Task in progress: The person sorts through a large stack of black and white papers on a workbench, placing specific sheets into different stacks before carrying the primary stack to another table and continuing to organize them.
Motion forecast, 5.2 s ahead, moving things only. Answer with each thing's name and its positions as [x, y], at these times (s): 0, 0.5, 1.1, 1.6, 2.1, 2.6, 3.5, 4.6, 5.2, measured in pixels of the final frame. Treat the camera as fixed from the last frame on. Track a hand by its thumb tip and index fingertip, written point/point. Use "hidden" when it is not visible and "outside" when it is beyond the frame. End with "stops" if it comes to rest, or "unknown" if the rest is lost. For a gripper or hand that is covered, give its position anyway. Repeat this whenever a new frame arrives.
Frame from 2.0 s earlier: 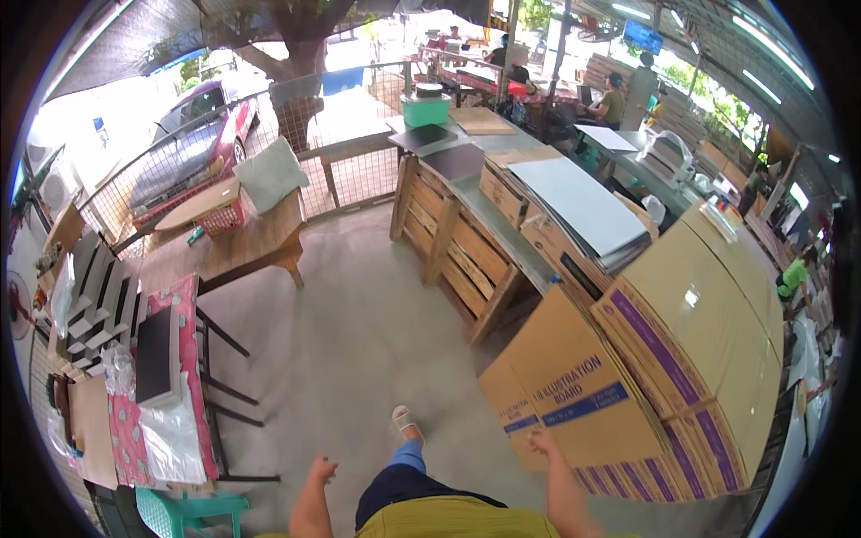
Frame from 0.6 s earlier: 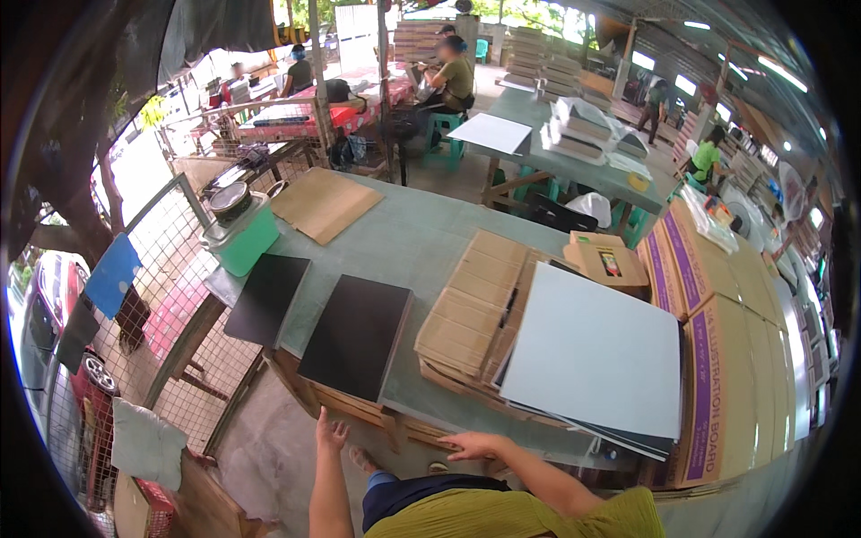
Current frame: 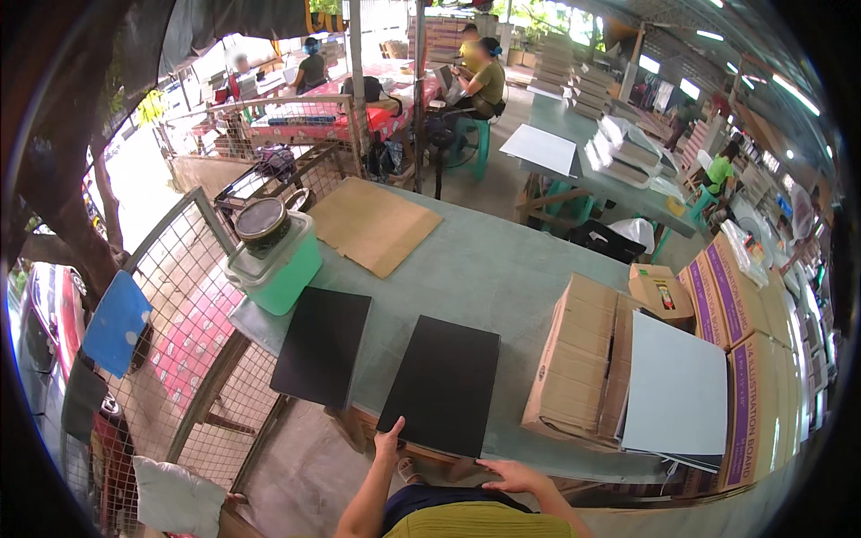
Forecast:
stack of black and white boards: [441, 385] [463, 379] [458, 394] [477, 402] [470, 412] [484, 412] [507, 433] [506, 436] [520, 436]
black and white board sheet: hidden hidden hidden hidden hidden [457, 392] [410, 377] stops
black and white board sheet: hidden hidden hidden hidden hidden hidden [471, 404] [360, 302] [331, 348]
left hand: [402, 418]/[398, 420] [429, 434]/[414, 416] [448, 461]/[435, 441] [493, 453]/[467, 400] [465, 418]/[465, 403] [447, 402]/[451, 395] [470, 460]/[468, 428] [303, 345]/[310, 324] [328, 403]/[308, 381]
right hand: [483, 488]/[478, 461] [504, 383]/[523, 359] [511, 317]/[509, 317] [518, 326]/[521, 325] [482, 399]/[509, 368] [478, 398]/[513, 369] [498, 411]/[522, 388] [507, 414]/[536, 394] [516, 417]/[538, 393]

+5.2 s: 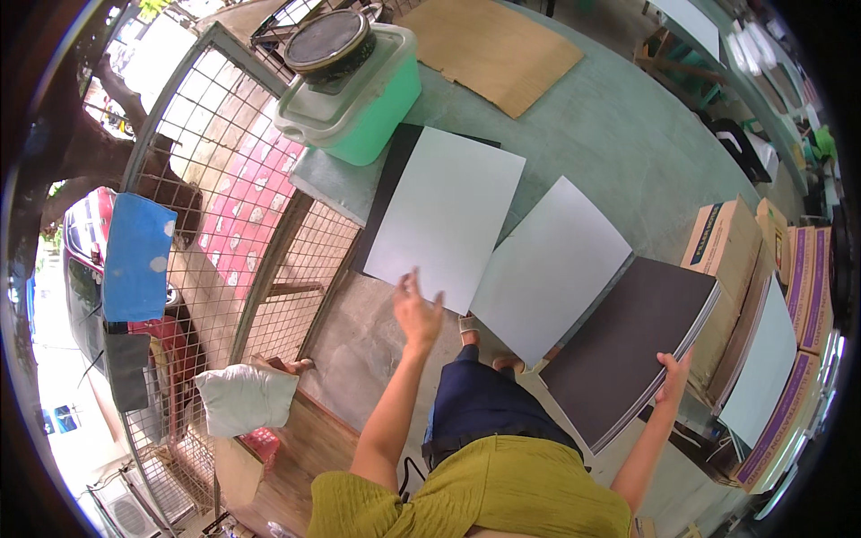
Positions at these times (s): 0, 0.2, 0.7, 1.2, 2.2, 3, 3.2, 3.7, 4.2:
stack of black and white boards: [630, 347] [629, 346] [631, 347] [638, 343] [642, 340] [648, 352] [653, 356] [637, 343] [641, 349]
black and white board sheet: [447, 218] [441, 217] [452, 220] [569, 151] [656, 163] stops
black and white board sheet: hidden hidden hidden hidden hidden [636, 323] [649, 340] [646, 341] [598, 296]
left hand: [440, 295]/[414, 268] [381, 273]/[360, 258] [382, 251]/[372, 247] [515, 185]/[516, 170] [617, 385]/[611, 321] [591, 351]/[593, 302] [619, 385]/[621, 321] [615, 382]/[618, 316] [534, 288]/[538, 280]
right hand: [662, 358]/[683, 331] [663, 357]/[683, 329] [660, 357]/[679, 332] [656, 354]/[683, 324] [650, 341]/[679, 307] [656, 345]/[686, 322] [651, 345]/[683, 319] [648, 341]/[677, 306] [662, 359]/[681, 326]

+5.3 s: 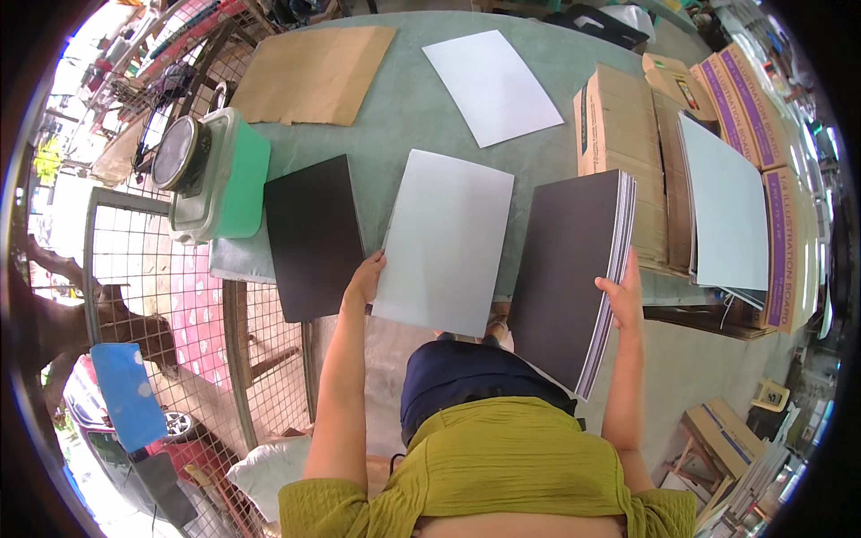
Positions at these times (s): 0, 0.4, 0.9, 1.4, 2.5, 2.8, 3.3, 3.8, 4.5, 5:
stack of black and white boards: [573, 276] [570, 275] [569, 273] [573, 272] [568, 275] [576, 278] [574, 277] [590, 280] [571, 276] [573, 279]
black and white board sheet: [444, 242] [435, 228] [337, 212] [415, 273] stops
black and white board sheet: hidden hidden hidden hidden hidden hidden [563, 274] [561, 267] [458, 258] hidden
left hand: [387, 255]/[391, 250] [366, 249]/[376, 240] [314, 248]/[304, 220] [576, 319]/[562, 265] [405, 257]/[405, 248] [553, 316]/[533, 271] [565, 320]/[544, 278] [560, 324]/[548, 277] [586, 324]/[560, 274] [422, 272]/[436, 263]
right hand: [600, 282]/[626, 244] [597, 281]/[622, 241] [595, 279]/[620, 240] [577, 273]/[603, 232] [591, 274]/[605, 237] [594, 276]/[608, 242] [594, 280]/[607, 242] stops

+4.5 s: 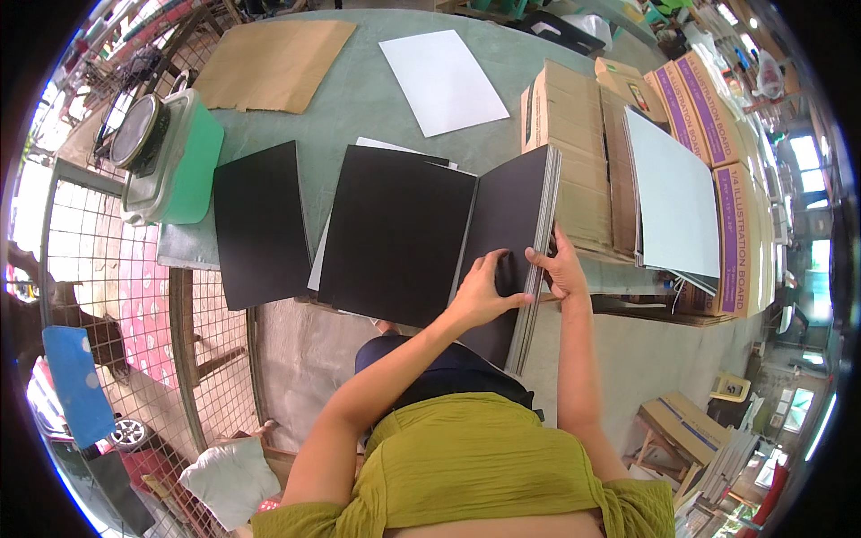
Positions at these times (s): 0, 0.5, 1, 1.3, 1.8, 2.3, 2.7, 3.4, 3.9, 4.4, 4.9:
black and white board sheet: hidden hidden hidden [505, 252] [496, 245] [484, 239] [421, 239] [382, 212] hidden hidden hidden
black and white board sheet: hidden hidden hidden hidden hidden hidden hidden [429, 242] [410, 243] [441, 252] [441, 252]
left hand: [529, 299]/[500, 252] [362, 252]/[376, 245] [373, 259]/[357, 242] [539, 303]/[516, 259] [514, 297]/[498, 248] [483, 280]/[482, 244] [383, 262]/[371, 231] [404, 258]/[410, 240] [362, 248]/[351, 237] [546, 325]/[520, 289] [436, 238]/[415, 235]
right hand: [525, 252]/[540, 214] [530, 254]/[542, 220] [539, 254]/[550, 222] [538, 254]/[549, 223] [525, 253]/[537, 215] [518, 251]/[537, 211] [530, 254]/[543, 216] [534, 255]/[546, 223] [541, 254]/[550, 224] [550, 256]/[558, 228] [552, 259]/[559, 229]

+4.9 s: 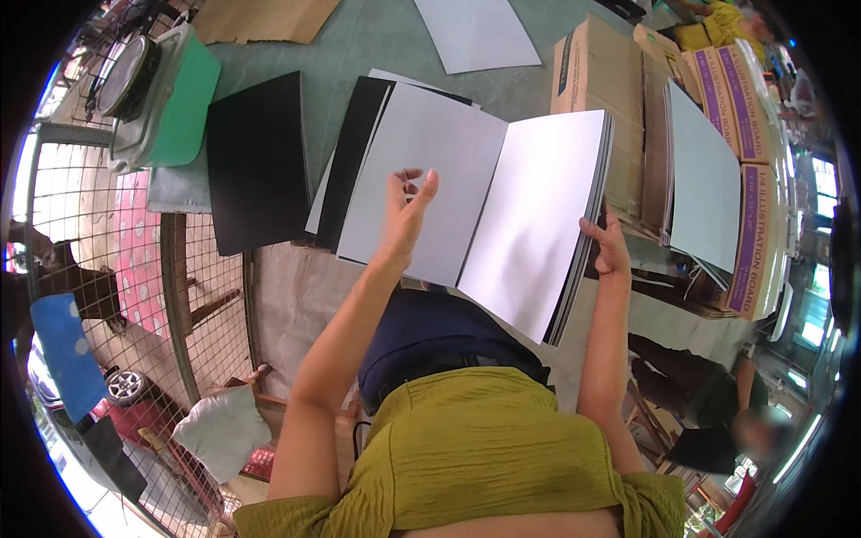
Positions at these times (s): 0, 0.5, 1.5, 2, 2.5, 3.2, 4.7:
stack of black and white boards: [541, 222] [543, 224] [537, 210] [537, 219] [535, 216] [530, 217] [538, 204]
black and white board sheet: hidden [532, 217] [382, 153] [359, 176] stops
left hand: [456, 185]/[430, 179] [567, 264]/[553, 203] [454, 243]/[459, 197] [236, 375]/[164, 388] unknown
right hand: [580, 223]/[588, 191] [578, 222]/[587, 189] [568, 217]/[578, 181] [576, 217]/[583, 185] [571, 212]/[578, 180] [565, 213]/[574, 179] [549, 216]/[570, 169]

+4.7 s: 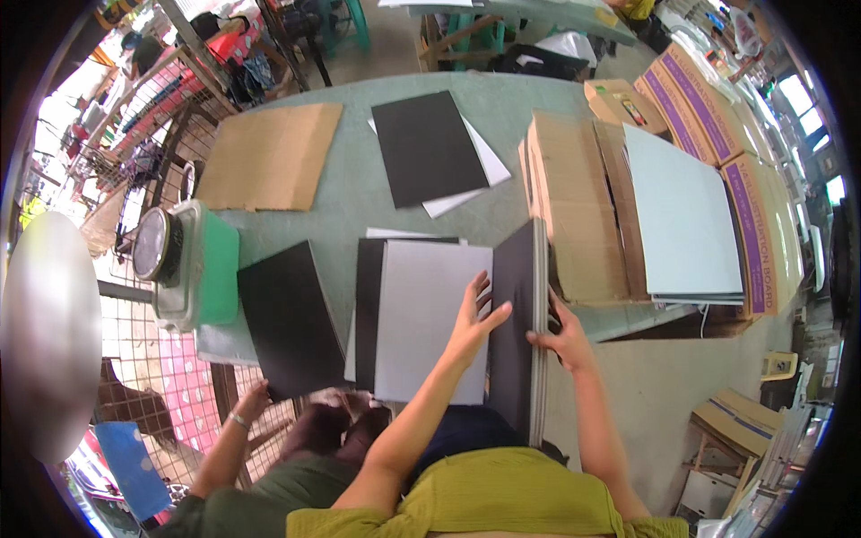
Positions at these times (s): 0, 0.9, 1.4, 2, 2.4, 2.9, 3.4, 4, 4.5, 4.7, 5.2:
stack of black and white boards: [521, 330] [532, 335] [532, 331] [537, 330] [535, 329] [533, 334] [542, 329] [531, 324] [527, 328] stops
black and white board sheet: hidden [439, 335] [435, 335] [444, 377] stops
black and white board sheet: hidden hidden hidden hidden [509, 349] [511, 352] [493, 343] [392, 337] stops
left hand: [510, 301]/[484, 269] [388, 341]/[396, 327] [397, 330]/[376, 314] [580, 383]/[560, 345] [571, 385]/[549, 346] [558, 379]/[523, 339] [512, 372]/[499, 340] [549, 406]/[542, 364] [564, 383]/[545, 342] [560, 383]/[540, 338] [548, 387]/[530, 338]
right hand: [530, 339]/[544, 286] [548, 330]/[551, 291] [559, 326]/[562, 290] [568, 322]/[568, 289] [568, 322]/[573, 287] [558, 322]/[563, 288] [554, 324]/[558, 287] [551, 325]/[553, 291] [557, 322]/[558, 291] [554, 322]/[556, 291] [544, 328]/[548, 289]

